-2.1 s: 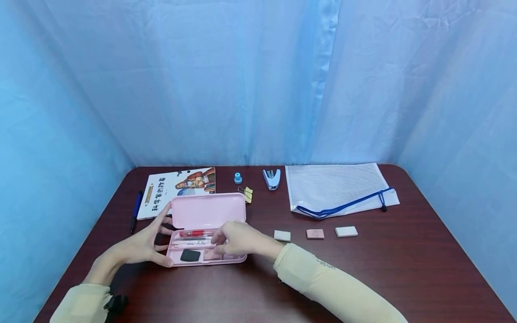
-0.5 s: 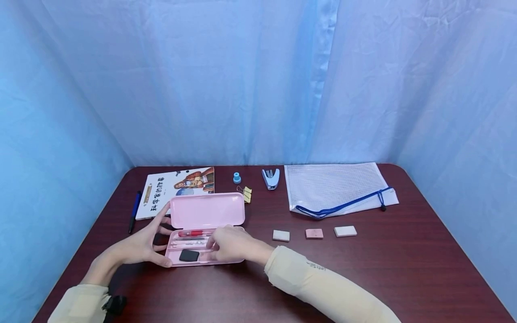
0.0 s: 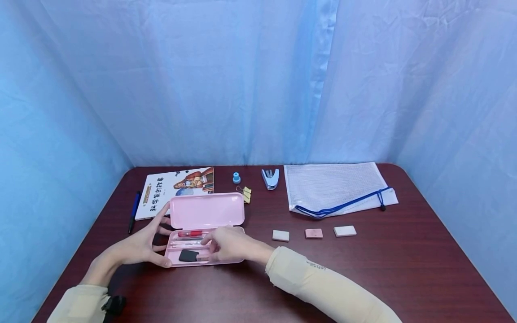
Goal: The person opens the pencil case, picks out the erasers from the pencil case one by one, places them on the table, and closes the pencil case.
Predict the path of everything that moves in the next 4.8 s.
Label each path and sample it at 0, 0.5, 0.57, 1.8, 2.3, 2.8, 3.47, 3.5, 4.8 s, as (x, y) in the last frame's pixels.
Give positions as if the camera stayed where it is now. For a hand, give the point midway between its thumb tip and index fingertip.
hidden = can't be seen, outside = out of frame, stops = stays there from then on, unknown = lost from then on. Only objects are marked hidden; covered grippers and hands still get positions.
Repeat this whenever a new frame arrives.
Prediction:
pink eraser: (204, 257) (205, 257) (205, 257) (285, 239) (312, 249) (317, 250) stops
right hand: (210, 252) (213, 259) (213, 257) (291, 235) (319, 244) (322, 247) (323, 240) (323, 239) (221, 245)

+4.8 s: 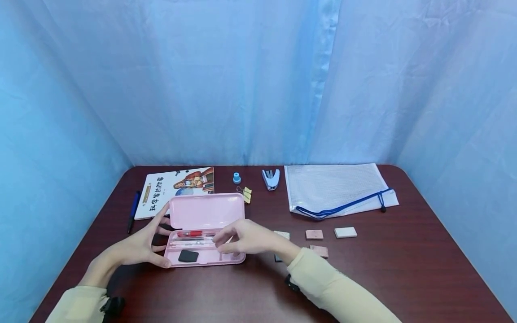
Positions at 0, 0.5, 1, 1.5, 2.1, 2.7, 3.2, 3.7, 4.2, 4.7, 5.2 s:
black eraser: (188, 257) (188, 256) (184, 258) (183, 259) (184, 258) (235, 240) (320, 231) (351, 246) (357, 249) stops
right hand: (221, 246) (201, 252) (195, 254) (192, 258) (195, 256) (243, 235) (327, 226) (358, 240) (361, 242) (362, 241) (360, 230)

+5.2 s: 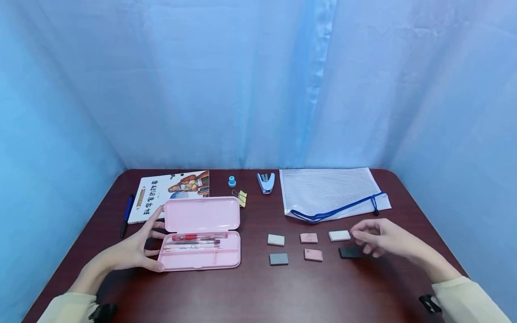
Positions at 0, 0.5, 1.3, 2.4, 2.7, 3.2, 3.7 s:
pink pencil case: (201, 236) (201, 236) (201, 235) (199, 240) (199, 241) (200, 248) (200, 249)
left hand: (171, 231) (165, 220) (173, 225) (168, 218) (168, 217) (169, 236) (170, 243)
right hand: (354, 233) (281, 208) (242, 214) (242, 213) (241, 214) (238, 231) (237, 240)

